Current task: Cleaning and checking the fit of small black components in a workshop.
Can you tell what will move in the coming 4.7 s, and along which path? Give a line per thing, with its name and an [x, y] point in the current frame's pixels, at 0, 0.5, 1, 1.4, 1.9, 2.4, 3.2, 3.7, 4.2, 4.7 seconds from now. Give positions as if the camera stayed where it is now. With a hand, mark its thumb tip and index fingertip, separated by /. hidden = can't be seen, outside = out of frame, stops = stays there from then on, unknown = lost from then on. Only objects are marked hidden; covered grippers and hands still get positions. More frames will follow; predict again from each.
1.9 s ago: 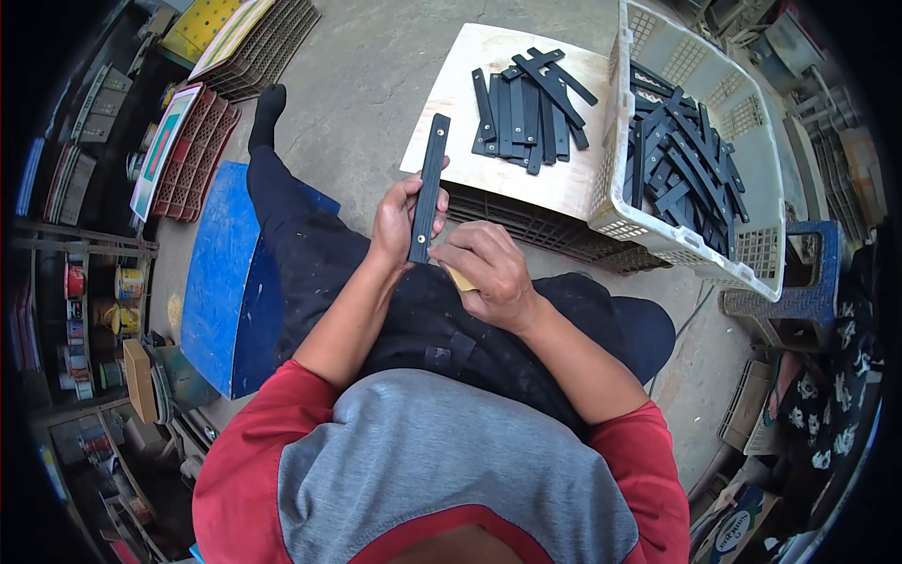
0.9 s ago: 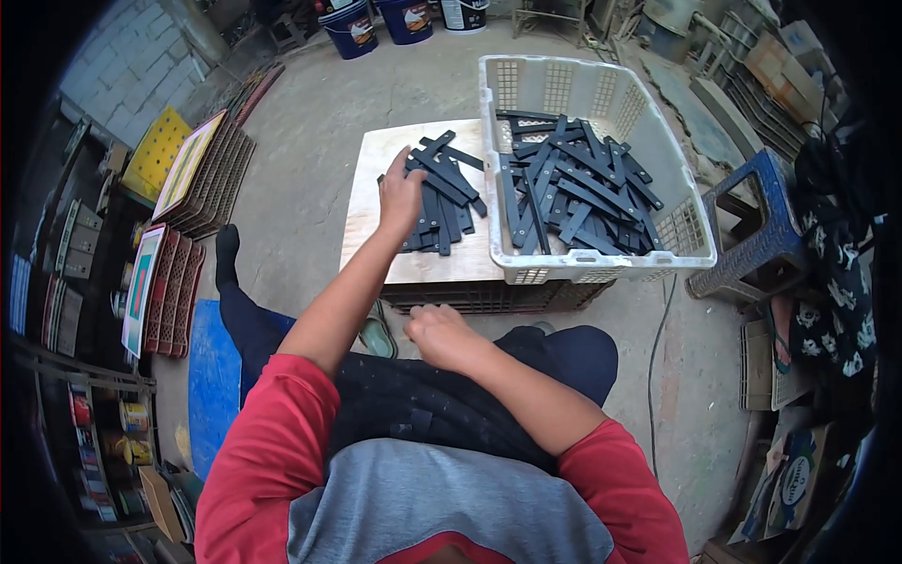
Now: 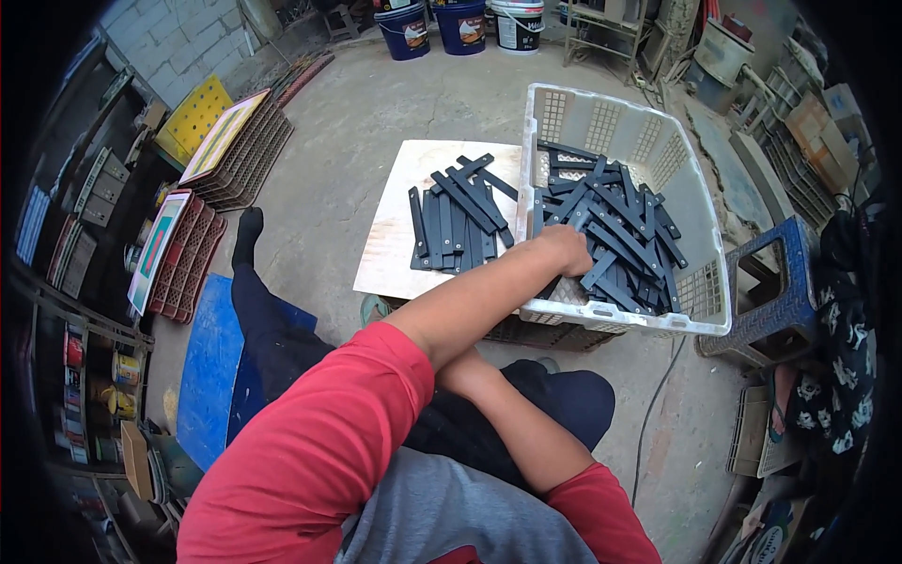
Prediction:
black flat strip with two brass inserts: [560, 268] [520, 226] [393, 308] [404, 339] [409, 350] [404, 335] [354, 300] [359, 297] [347, 296] [351, 296]
small black and tan sandpaper piece: hidden hidden hidden [445, 300] [456, 303] [453, 303] [391, 364] [397, 383] [403, 373] [405, 377]
left hand: [582, 259]/[570, 250] [514, 226]/[512, 220] [383, 308]/[375, 259] [393, 347]/[408, 302] [409, 342]/[427, 309] [394, 324]/[416, 301] [340, 287]/[364, 263] [345, 290]/[363, 261] [333, 290]/[348, 259] [334, 289]/[352, 259]
right hand: [416, 349]/[404, 318] [440, 343]/[436, 338] [432, 329]/[423, 285] [446, 305]/[435, 264] [440, 301]/[436, 293] [445, 298]/[440, 278] [393, 365]/[384, 354] [404, 379]/[376, 367] [410, 372]/[383, 359] [410, 372]/[384, 360]

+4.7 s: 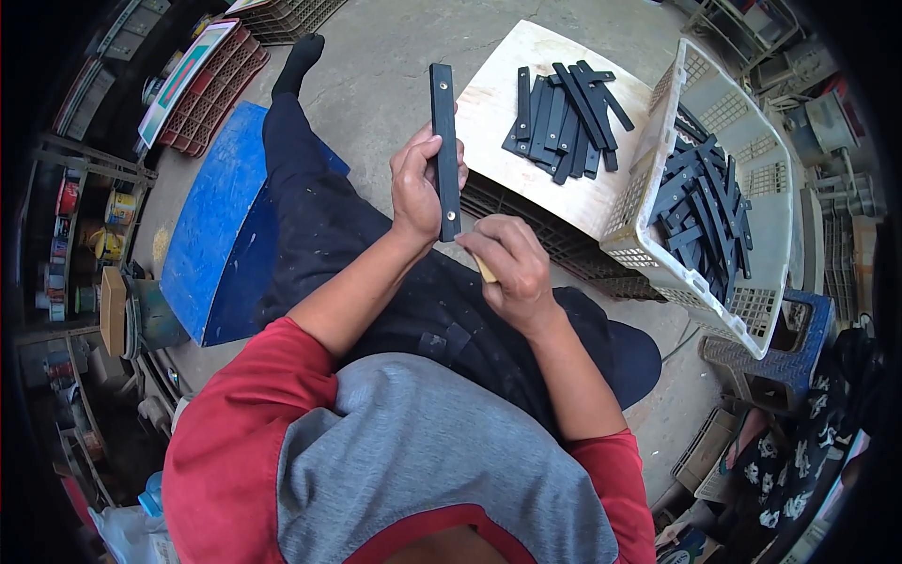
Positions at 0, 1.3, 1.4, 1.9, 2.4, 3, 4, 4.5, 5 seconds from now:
black flat strip with two brass inserts: [445, 151] [452, 161] [448, 158] [450, 159] [466, 173] [459, 164] [458, 170] [484, 208] [502, 227]
small black and tan sandpaper piece: [483, 266] [480, 275] [486, 270] [485, 277] [487, 273] [486, 274] [498, 273] [519, 236] [584, 196]
left hand: [431, 136]/[457, 110] [435, 141]/[463, 122] [433, 140]/[461, 121] [433, 140]/[462, 118] [460, 153]/[493, 139] [449, 145]/[481, 128] [448, 145]/[477, 129] [480, 181]/[509, 163] [502, 210]/[534, 192]
right hand: [488, 262]/[469, 240] [485, 266]/[465, 242] [486, 268]/[467, 242] [485, 269]/[467, 244] [486, 257]/[472, 241] [480, 257]/[472, 242] [486, 261]/[477, 241] [523, 235]/[509, 204] [589, 177]/[580, 169]

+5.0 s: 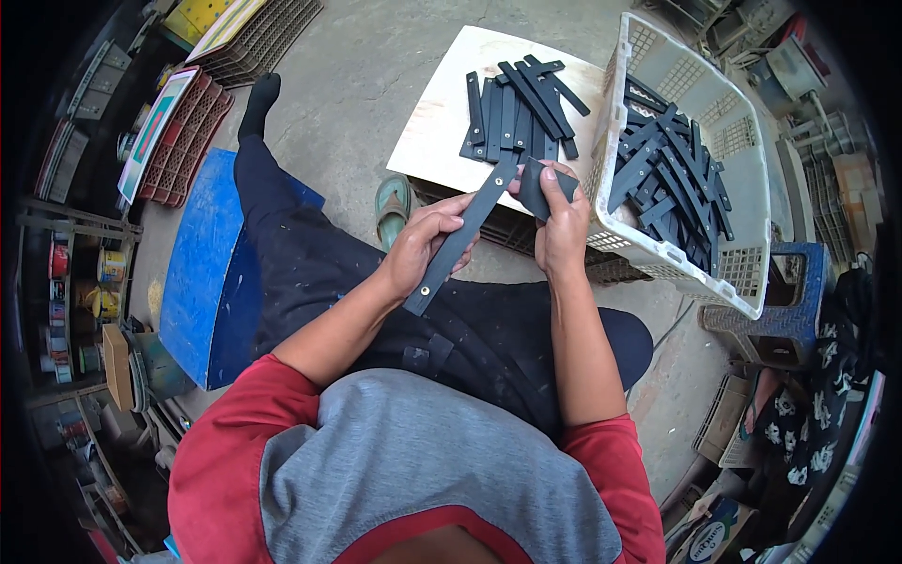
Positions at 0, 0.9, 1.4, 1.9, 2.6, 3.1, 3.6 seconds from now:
small black and tan sandpaper piece: [544, 189] [513, 182] [522, 176] [513, 187] [541, 184] [510, 188] [511, 179]
right hand: [545, 169]/[536, 163] [509, 191]/[506, 165] [523, 185]/[521, 159] [529, 206]/[512, 158] [545, 171]/[520, 157] [513, 197]/[512, 174] [524, 195]/[513, 168]

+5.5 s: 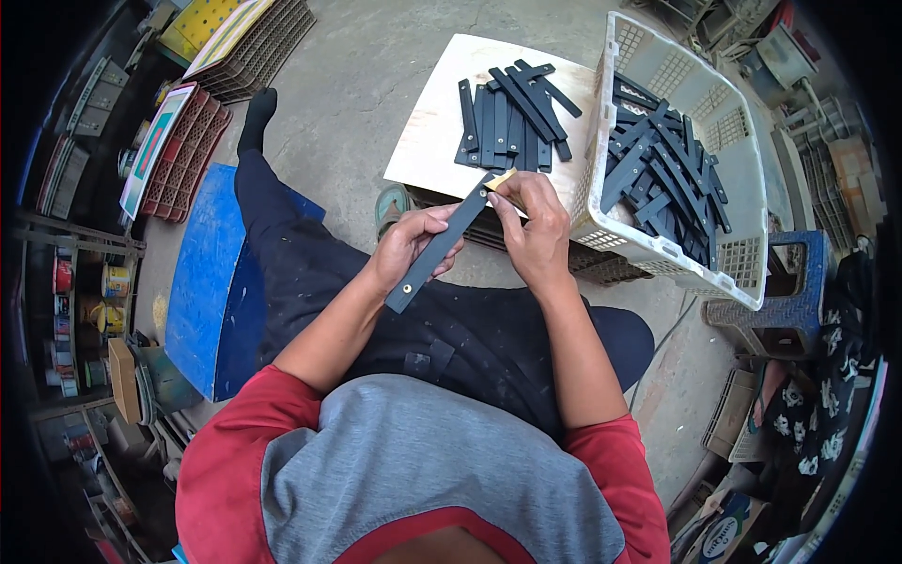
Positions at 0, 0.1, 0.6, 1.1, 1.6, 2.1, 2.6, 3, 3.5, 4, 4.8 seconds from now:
small black and tan sandpaper piece: [505, 189] [507, 187] [511, 174] [513, 172] [498, 179] [489, 188] [500, 173] [492, 183] [516, 167] [510, 171] [503, 178]
right hand: [504, 193]/[510, 187] [506, 194]/[512, 189] [518, 191]/[514, 180] [517, 193]/[514, 182] [504, 198]/[497, 183] [498, 205]/[490, 187] [505, 197]/[499, 181] [502, 200]/[496, 186] [519, 187]/[514, 174] [514, 192]/[508, 173] [508, 199]/[503, 180]

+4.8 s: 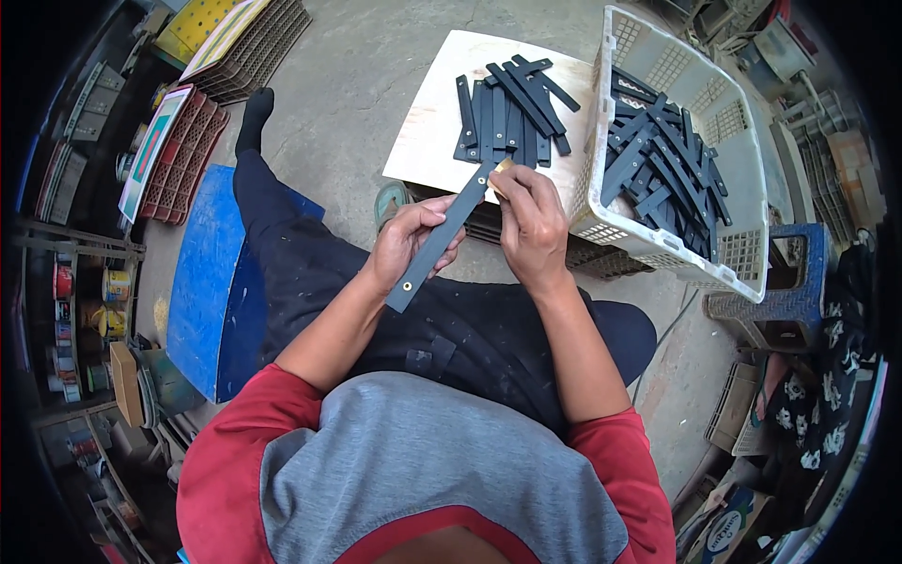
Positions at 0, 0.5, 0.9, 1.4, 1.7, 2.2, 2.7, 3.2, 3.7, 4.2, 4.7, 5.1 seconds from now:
black flat strip with two brass inserts: [444, 234] [443, 233] [443, 237] [445, 235] [448, 236] [448, 232] [447, 232] [451, 231] [457, 254] [498, 212] [478, 230] [476, 233]
small black and tan sandpaper piece: [502, 172] [490, 177] [502, 166] [512, 160] [525, 171] [518, 162] [503, 171] [523, 173] [502, 219] [527, 209] [522, 205] [514, 209]
left hand: [436, 212]/[475, 199] [438, 211]/[473, 203] [436, 215]/[475, 202] [439, 214]/[477, 201] [442, 215]/[479, 202] [443, 212]/[475, 200] [441, 211]/[472, 199] [448, 213]/[480, 204] [458, 228]/[482, 220] [533, 396]/[694, 361] unknown
right hand: [508, 192]/[502, 174] [499, 198]/[491, 183] [510, 187]/[505, 175] [514, 184]/[510, 171] [523, 177]/[521, 166] [518, 179]/[518, 167] [508, 188]/[502, 173] [525, 173]/[529, 145] [504, 183]/[491, 191] [528, 172]/[514, 185] [525, 171]/[513, 184] [515, 176]/[503, 188]

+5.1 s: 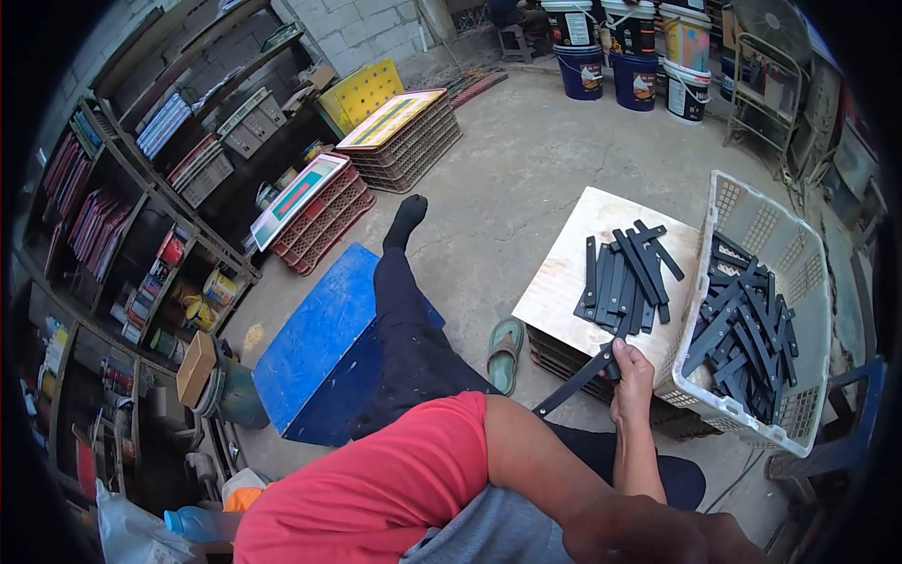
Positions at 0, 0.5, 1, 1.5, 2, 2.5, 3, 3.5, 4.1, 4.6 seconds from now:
black flat strip with two brass inserts: [576, 382] [571, 374] [575, 373] [578, 373] [578, 372] [579, 374] [581, 374] [582, 368] [580, 368] [578, 361]
right hand: [618, 339]/[606, 349] [604, 337]/[594, 343] [608, 337]/[597, 342] [610, 335]/[600, 343] [611, 335]/[602, 341] [613, 335]/[604, 341] [614, 335]/[605, 341] [617, 330]/[609, 336] [610, 326]/[602, 333] [605, 317]/[599, 324]

